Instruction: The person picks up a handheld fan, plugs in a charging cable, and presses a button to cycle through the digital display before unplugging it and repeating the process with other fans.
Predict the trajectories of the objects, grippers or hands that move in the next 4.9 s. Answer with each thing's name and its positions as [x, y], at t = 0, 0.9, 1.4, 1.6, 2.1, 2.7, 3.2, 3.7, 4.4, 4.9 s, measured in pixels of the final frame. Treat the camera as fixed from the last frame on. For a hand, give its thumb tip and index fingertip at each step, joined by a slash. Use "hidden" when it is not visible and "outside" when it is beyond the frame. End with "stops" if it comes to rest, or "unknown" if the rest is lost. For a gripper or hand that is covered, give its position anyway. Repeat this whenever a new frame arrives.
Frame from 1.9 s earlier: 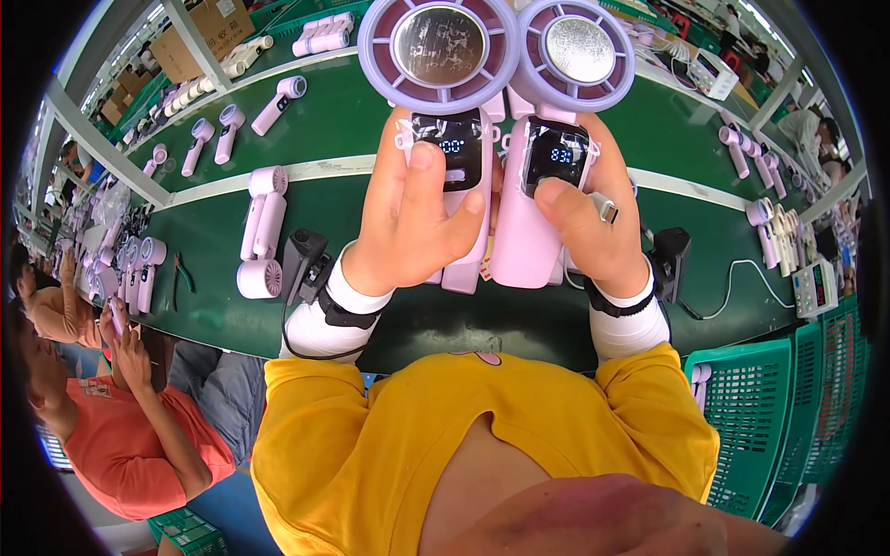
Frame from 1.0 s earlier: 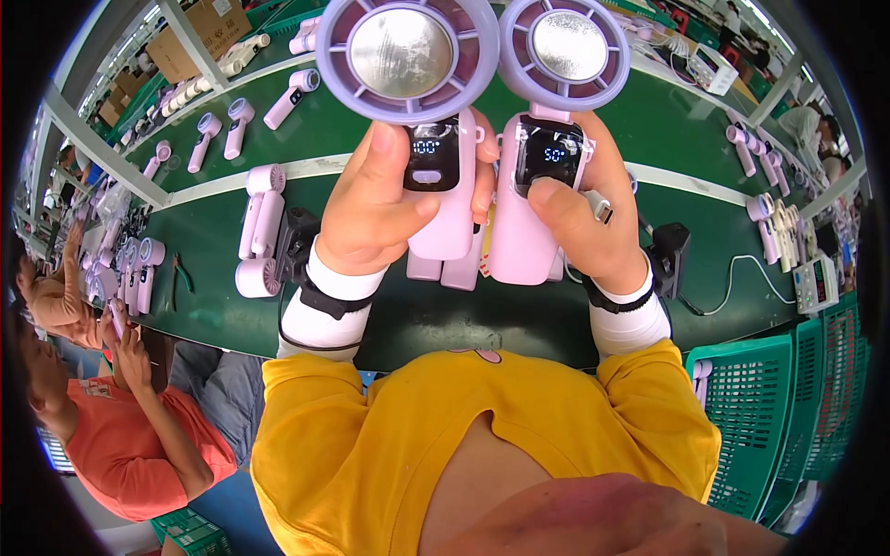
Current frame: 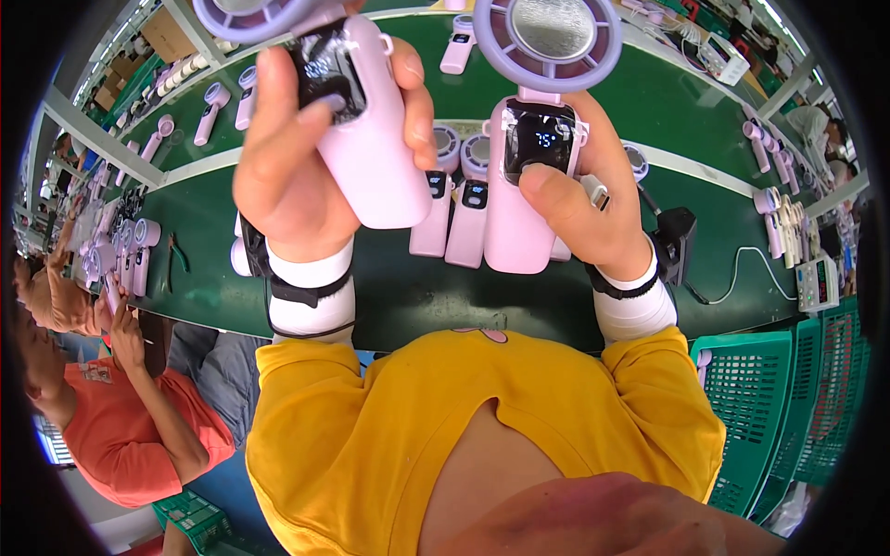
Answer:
lilac handheld fan: [341, 90] [376, 126] [524, 156] [550, 159] [596, 153] [278, 510] [254, 515] [514, 167] [501, 100] [343, 78]
lilac handheld fan: [535, 132] [408, 222] [403, 157] stops
white charging cable: [595, 192] [587, 195] [583, 197] [612, 228] [633, 221] [658, 212] [667, 206] [583, 177] [561, 159] [658, 235]
left hand: [294, 77]/outside [310, 24]/outside [528, 165]/[561, 129] [543, 181]/[548, 152] [558, 228]/[581, 146] [332, 555]/[224, 504] [286, 549]/[182, 438] [490, 192]/[538, 130] [530, 200]/[520, 73] [394, 136]/[439, 51]
right hand: [527, 175]/[521, 91] [416, 180]/[430, 159] [634, 41]/[576, 20] [719, 138]/[660, 58] [724, 79]/[628, 44] [754, 143]/[677, 92] [725, 143]/[679, 108] [627, 175]/[598, 185] [572, 131]/[569, 151] [681, 126]/[661, 127]

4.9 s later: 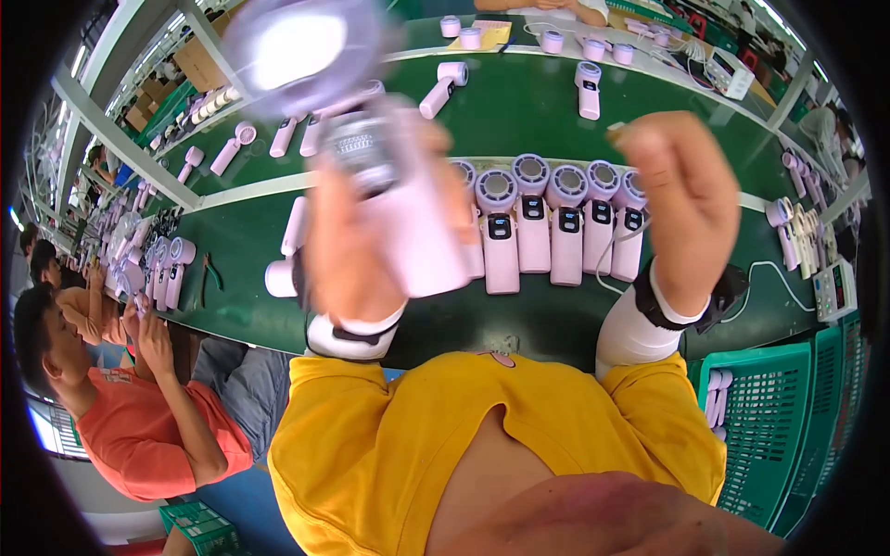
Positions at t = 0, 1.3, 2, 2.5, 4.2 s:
lilac handheld fan: [362, 146] [538, 173] [541, 180] [540, 184] [553, 197]
white charging cable: [612, 243] [675, 220] [672, 229] [669, 230] [640, 222]
left hand: [394, 185]/[427, 120] [538, 218]/[539, 157] [525, 244]/[532, 133] [519, 242]/[530, 134] [525, 262]/[540, 144]
right hand: [619, 149]/[609, 153] [837, 193]/[814, 153] [824, 200]/[786, 156] [820, 194]/[785, 156] [707, 124]/[687, 113]

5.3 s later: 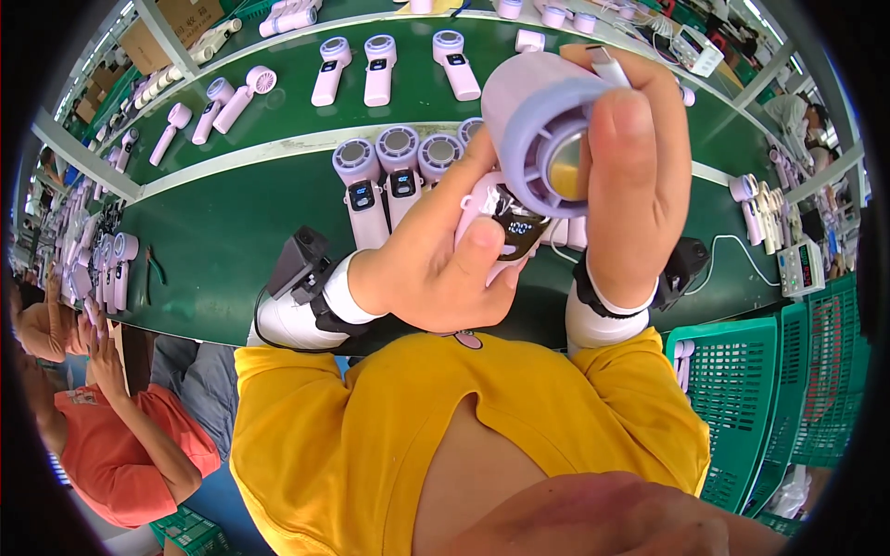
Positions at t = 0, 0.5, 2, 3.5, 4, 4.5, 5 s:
lilac handheld fan: [528, 188] [528, 167] [528, 170] [287, 183] [331, 204] stops
white charging cable: [606, 67] [604, 68] [577, 48] [597, 181] [605, 182] [666, 191] [607, 198]
left hand: [485, 209]/[508, 215] [499, 204]/[503, 199] [503, 179]/[540, 202] [288, 175]/[297, 177] [341, 206]/[330, 204] [325, 206]/[319, 197] [297, 205]/[299, 200]
right hand: [577, 123]/[581, 43] [587, 90]/[561, 48] [624, 56]/[566, 60] [667, 92]/[656, 69] [776, 110]/[743, 122] [821, 145]/[813, 140] [609, 102]/[618, 116]

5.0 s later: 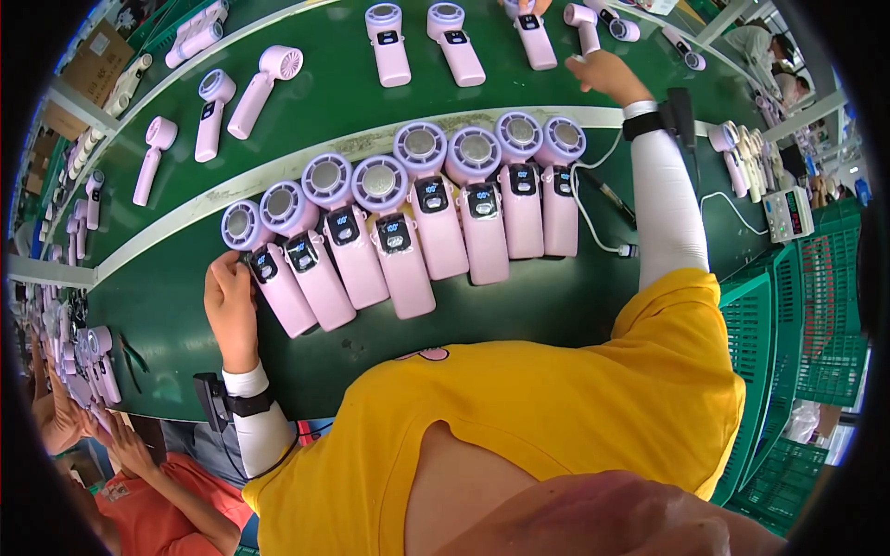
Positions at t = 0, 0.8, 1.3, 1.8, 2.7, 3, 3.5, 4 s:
lilac handheld fan: [584, 28] [601, 33] [584, 30] [587, 39] [553, 38] [546, 29] [569, 44] outside
lilac handheld fan: [456, 44] [456, 44] [456, 44] [456, 44] [456, 44] [507, 39] [532, 51] outside
white charging cable: [581, 170] [592, 159] [584, 159] [575, 163] [577, 167] [556, 165] [587, 167] [667, 174]
left hand: [239, 264]/[241, 256] [217, 273]/[221, 264] [218, 273]/[221, 268] [218, 275]/[222, 272] [232, 282]/[231, 274] [226, 284]/[226, 279] [226, 273]/[228, 267] [193, 285]/[174, 240]
right hand: [572, 62]/[584, 75] [590, 45]/[604, 52] [595, 68]/[595, 56] [568, 43]/[583, 52] [537, 52]/[556, 45] [500, 45]/[530, 43] [526, 68]/[550, 66] [634, 16]/[623, 7]

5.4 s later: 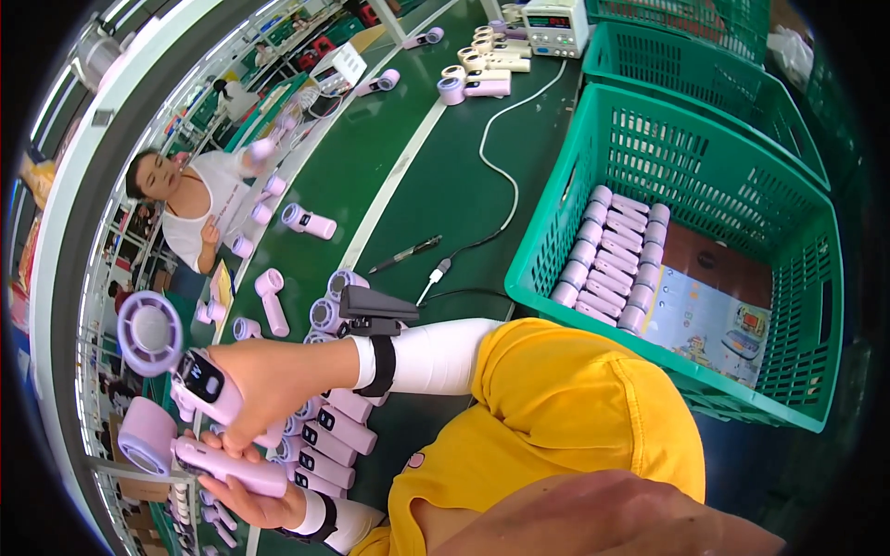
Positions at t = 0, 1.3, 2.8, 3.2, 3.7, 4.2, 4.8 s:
lilac handheld fan: [188, 368] [226, 400] [226, 419] [226, 426] [227, 431] [224, 435] [230, 416]
lilac handheld fan: [197, 456] [203, 494] [212, 493] [213, 494] [214, 493] [219, 486] [226, 532]
white charging cable: hidden [277, 439] [279, 455] [279, 463] [276, 466] [275, 472] [290, 461]
left hand: [240, 482]/[198, 474] [249, 462]/[219, 426] [258, 475]/[216, 443] [255, 480]/[215, 448] [252, 486]/[211, 455] [262, 493]/[233, 471] [221, 530]/[216, 511]
right hand: [247, 451]/[216, 405] [240, 420]/[231, 403] [238, 435]/[224, 418] [240, 442]/[225, 426] [239, 448]/[226, 427] [237, 455]/[224, 431] [238, 419]/[225, 411]

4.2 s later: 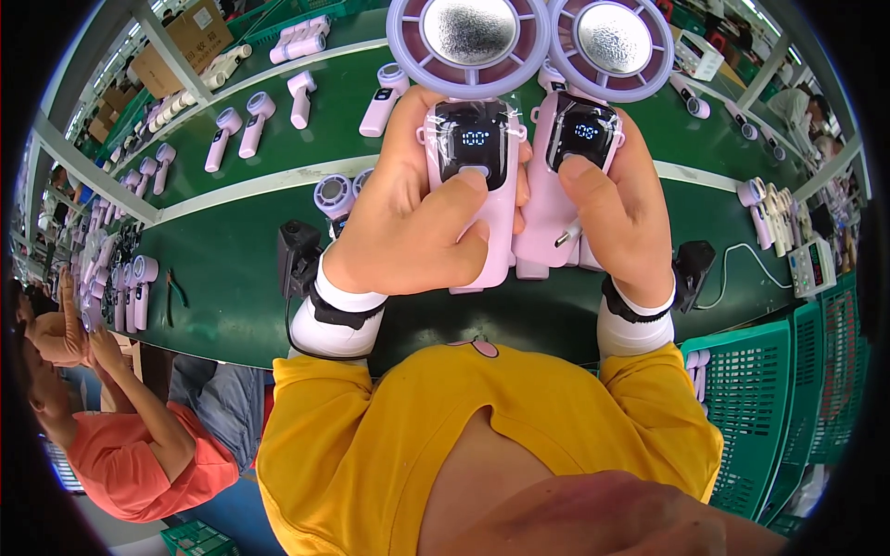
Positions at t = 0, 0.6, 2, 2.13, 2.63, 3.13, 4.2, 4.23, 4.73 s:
lilac handheld fan: [583, 131] [637, 148] [541, 183] [540, 189] [554, 219] [223, 438] [469, 190] [472, 189] [468, 173]
lilac handheld fan: [473, 136] [277, 173] [316, 241] stops
white charging cable: [567, 235] [574, 242] [575, 229] [574, 235] [661, 156] [556, 215] [522, 208] [524, 214] [515, 217]
left hand: [472, 214]/[498, 151] [256, 162]/[281, 135] [524, 259]/[518, 216] [524, 263]/[516, 221] [536, 293]/[543, 227] [253, 506]/[201, 372] [453, 214]/[490, 168] [452, 211]/[490, 162] [446, 199]/[470, 112]
right hand: [568, 163]/[564, 121] [664, 173]/[647, 140] [641, 159]/[580, 58] [656, 156]/[594, 64] [646, 171]/[625, 88] [574, 158]/[550, 114] [537, 218]/[533, 235] [540, 219]/[537, 236] [530, 219]/[537, 231]

